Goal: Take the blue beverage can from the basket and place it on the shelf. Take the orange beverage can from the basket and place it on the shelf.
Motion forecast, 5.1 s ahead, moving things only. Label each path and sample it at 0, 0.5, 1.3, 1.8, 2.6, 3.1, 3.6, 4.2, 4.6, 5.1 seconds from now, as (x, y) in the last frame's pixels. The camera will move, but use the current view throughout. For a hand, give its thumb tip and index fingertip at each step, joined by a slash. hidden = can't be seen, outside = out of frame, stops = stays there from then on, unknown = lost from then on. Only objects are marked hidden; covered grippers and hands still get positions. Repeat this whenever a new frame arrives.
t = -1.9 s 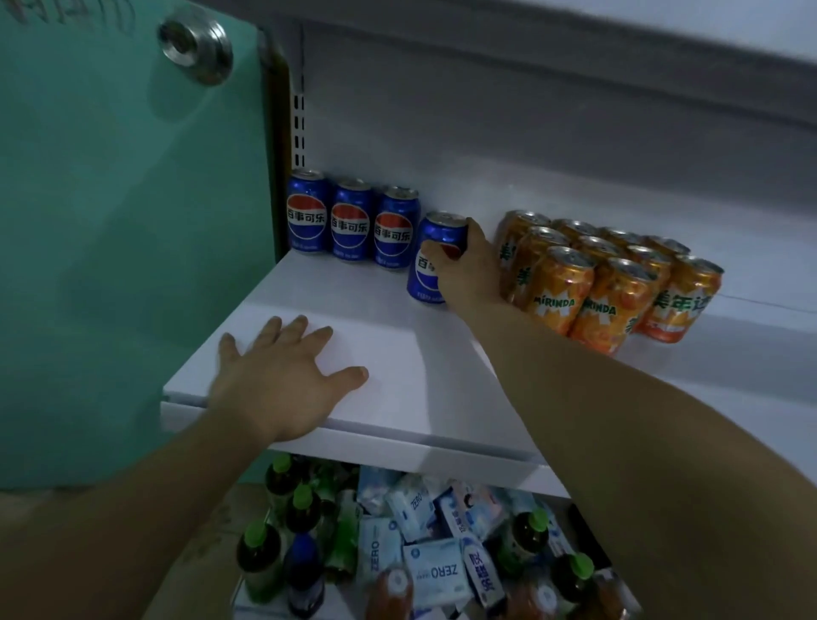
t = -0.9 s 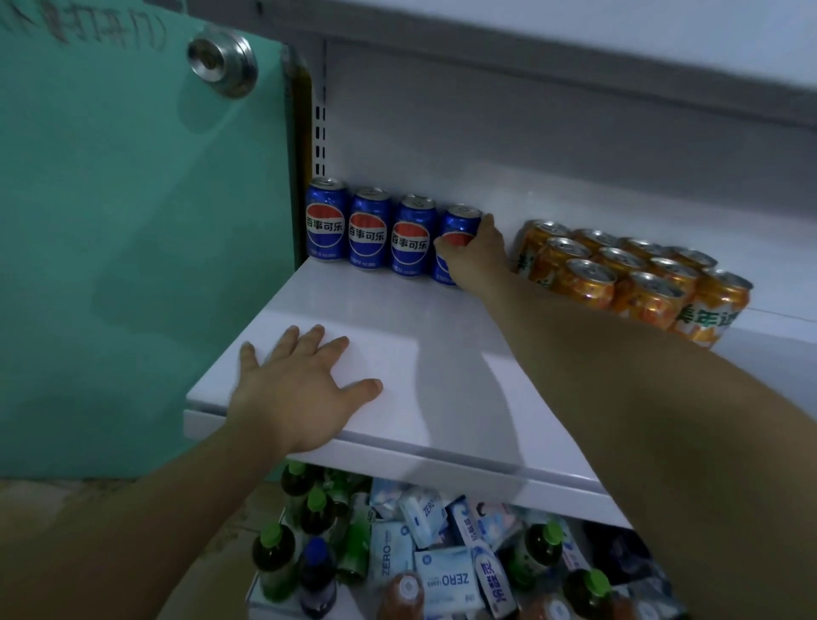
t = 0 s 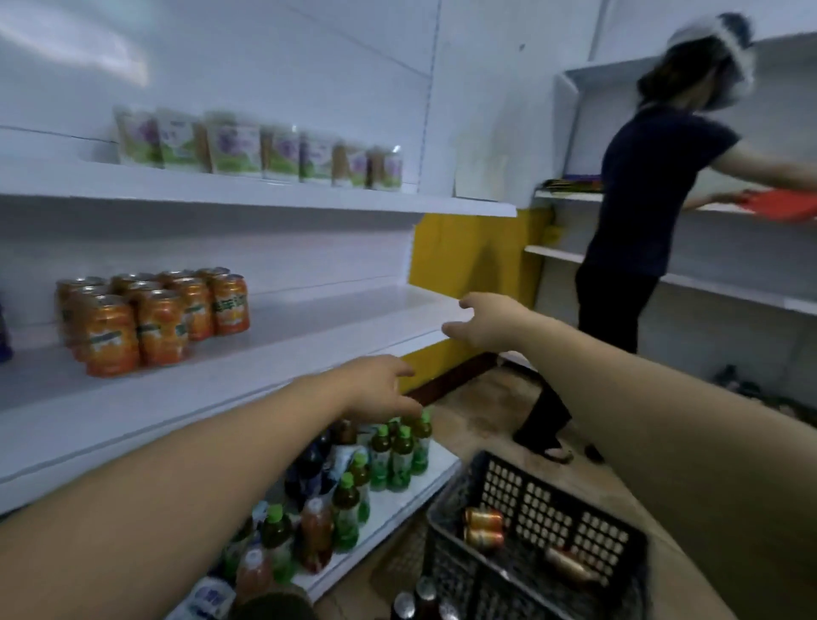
orange Mirinda can: (484, 538) (484, 538) (484, 538) (485, 535) (512, 459) (457, 332) (242, 328) (208, 347) (214, 340) (216, 329)
left hand: (428, 404)/(415, 364) (567, 470)/(560, 443) (479, 507)/(469, 480) (470, 519)/(461, 511) (499, 493)/(495, 466) (460, 366)/(443, 343) (251, 362)/(233, 331) (165, 401)/(137, 386) (182, 394)/(154, 375) (183, 395)/(153, 376)
right hand: (437, 322)/(461, 298) (599, 405)/(626, 390) (519, 498)/(526, 505) (481, 541)/(487, 521) (502, 454)/(518, 447) (460, 314)/(468, 313) (239, 302)/(255, 287) (192, 336)/(220, 303) (200, 324)/(221, 292) (204, 328)/(227, 289)

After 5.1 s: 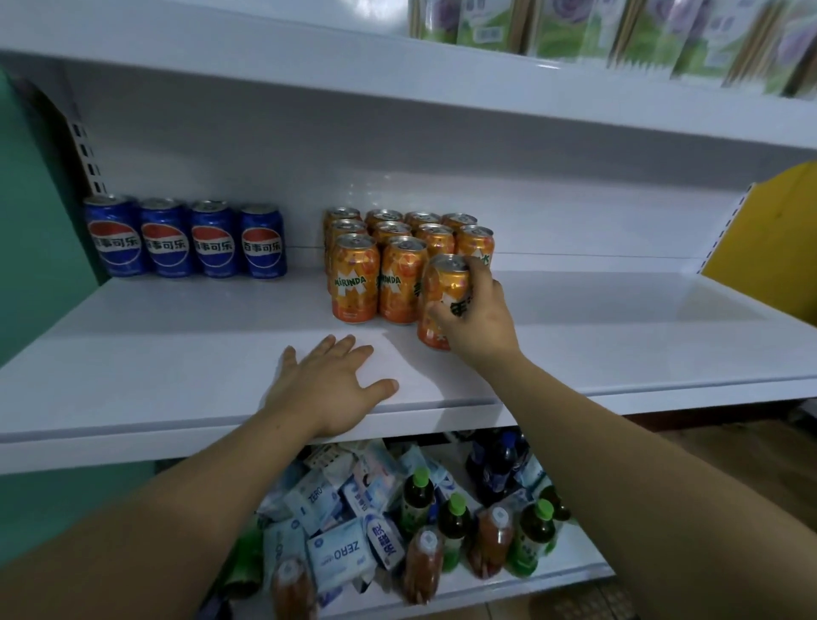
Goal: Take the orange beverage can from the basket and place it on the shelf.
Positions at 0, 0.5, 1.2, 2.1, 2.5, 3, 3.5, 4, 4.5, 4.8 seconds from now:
orange Mirinda can: (446, 302) (451, 285) (445, 281) stops
left hand: (395, 377)/(371, 337) (394, 378)/(370, 338) (392, 379)/(368, 341) outside outside outside/(745, 600) outside/(681, 577) outside/(684, 580) outside/(683, 580) outside
right hand: (432, 297)/(467, 251) (437, 295)/(483, 236) (446, 292)/(486, 251) outside outside outside outside outside outside outside

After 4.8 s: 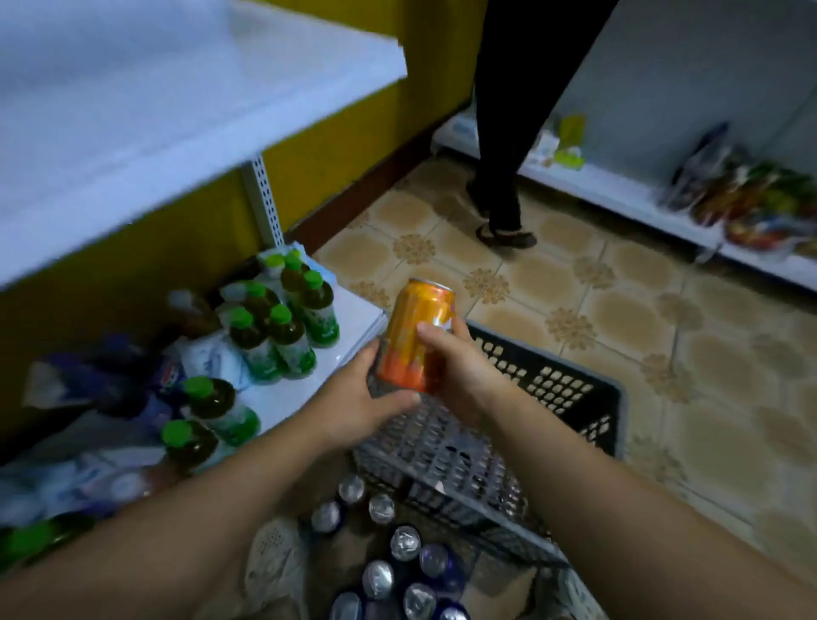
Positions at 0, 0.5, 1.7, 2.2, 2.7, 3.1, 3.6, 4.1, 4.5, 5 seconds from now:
orange Mirinda can: (416, 336) hidden hidden hidden outside hidden hidden hidden hidden hidden

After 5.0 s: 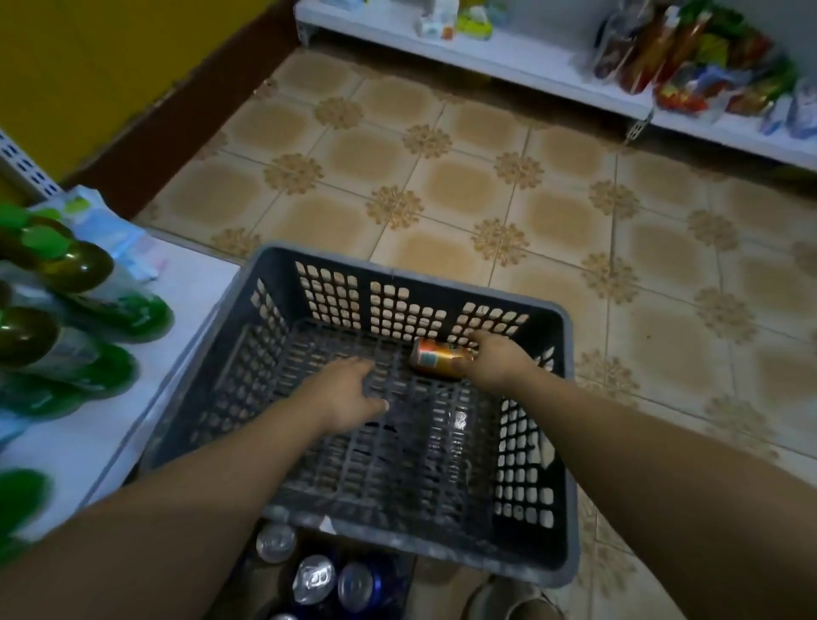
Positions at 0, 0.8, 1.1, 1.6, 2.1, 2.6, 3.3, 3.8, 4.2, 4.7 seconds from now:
orange Mirinda can: (442, 359) (426, 372) (415, 361) hidden hidden hidden hidden hidden hidden hidden
left hand: (394, 399)/(372, 353) (416, 397)/(405, 355) (411, 410)/(393, 344) unknown
right hand: (451, 360)/(467, 340) (431, 380)/(448, 353) (416, 361)/(430, 307) unknown

